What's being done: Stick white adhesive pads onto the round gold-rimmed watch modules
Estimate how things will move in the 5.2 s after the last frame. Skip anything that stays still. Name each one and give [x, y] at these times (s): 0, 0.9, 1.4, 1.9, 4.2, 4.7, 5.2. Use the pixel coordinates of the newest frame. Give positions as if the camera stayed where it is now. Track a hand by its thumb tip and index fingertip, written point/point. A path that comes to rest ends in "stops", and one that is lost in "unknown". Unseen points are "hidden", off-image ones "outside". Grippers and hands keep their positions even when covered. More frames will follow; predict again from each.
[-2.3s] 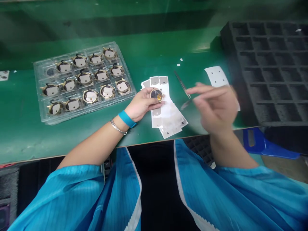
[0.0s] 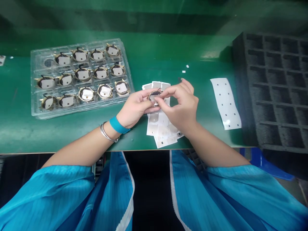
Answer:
clear tray of white-padded watch modules: [81, 77] [81, 77] [81, 77] [81, 77] outside outside [11, 105]
clear tray of black-faced watch modules: hidden hidden hidden hidden [77, 85] [92, 83] [96, 74]
round gold-rimmed watch module: hidden hidden hidden hidden [117, 92] [127, 89] [134, 78]
left hand: [159, 103]/[162, 90] [157, 100]/[158, 98] [151, 95]/[160, 90] [151, 90]/[157, 84] unknown
right hand: [156, 97]/[161, 99] [153, 105]/[155, 93] [181, 79]/[186, 66] [181, 84]/[190, 72] outside [118, 65]/[119, 63] [119, 51]/[117, 41]

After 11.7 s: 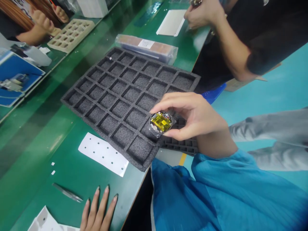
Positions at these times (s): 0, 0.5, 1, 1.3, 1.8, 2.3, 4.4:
open watch module with yellow circuitry: [161, 123] [185, 79] [178, 89] [174, 96] [173, 97] hidden [173, 94]
stack of white adhesive pad sheets: [46, 223] [46, 223] [46, 223] outside outside outside outside
right hand: [163, 132]/[154, 116] [181, 84]/[182, 76] unknown

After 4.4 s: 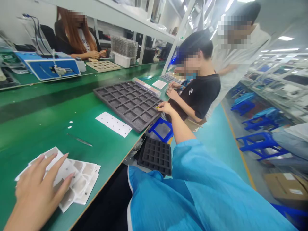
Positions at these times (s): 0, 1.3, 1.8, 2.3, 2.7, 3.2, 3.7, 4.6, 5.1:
open watch module with yellow circuitry: [158, 108] [149, 114] [149, 113] [149, 113] [148, 113] [149, 114] [148, 116] stops
right hand: [156, 109]/[158, 108] [145, 120]/[148, 105] [147, 119]/[149, 106] [145, 120]/[149, 107] [145, 120]/[148, 108] [146, 121]/[149, 108] [145, 122]/[147, 109] stops

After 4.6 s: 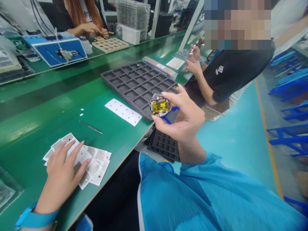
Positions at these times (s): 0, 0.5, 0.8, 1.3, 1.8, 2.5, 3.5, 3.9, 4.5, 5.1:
open watch module with yellow circuitry: [160, 106] [159, 106] [160, 106] [160, 106] [161, 106] [160, 106] [160, 107] [160, 107] [161, 107] [176, 91]
left hand: [87, 157]/[84, 140] [87, 157]/[85, 140] [88, 157]/[85, 140] [87, 157]/[86, 140] [87, 158]/[85, 140] [87, 158]/[85, 141] [87, 159]/[86, 141] [87, 159]/[86, 141] [88, 158]/[86, 140] [94, 156]/[89, 143]
right hand: [157, 114]/[158, 97] [155, 114]/[157, 97] [154, 113]/[156, 97] [156, 115]/[158, 96] [157, 115]/[160, 98] [157, 115]/[159, 98] [155, 115]/[158, 96] [157, 114]/[159, 97] [155, 116]/[158, 96] [175, 89]/[179, 91]

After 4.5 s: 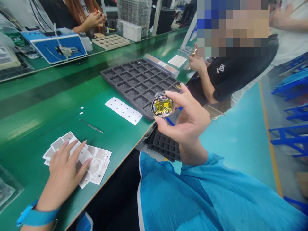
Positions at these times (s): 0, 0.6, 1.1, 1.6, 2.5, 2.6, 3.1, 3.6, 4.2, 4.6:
open watch module with yellow circuitry: [163, 106] [178, 89] hidden hidden hidden hidden hidden hidden hidden hidden
round gold-rimmed watch module: hidden outside outside outside outside [18, 176] [36, 174] [41, 174] [35, 176] [31, 179]
stack of white adhesive pad sheets: [80, 158] [80, 158] [80, 158] [80, 158] [81, 160] [82, 160] [84, 158] [70, 170] [51, 185] [51, 185]
left hand: [88, 157]/[86, 139] [94, 155]/[89, 142] [86, 188]/[71, 168] [2, 196]/outside outside [10, 178]/[27, 161] [40, 177]/[42, 162] [40, 165]/[49, 161] [36, 182]/[44, 160] [37, 182]/[42, 161]
right hand: [156, 115]/[160, 94] [177, 87]/[181, 89] unknown

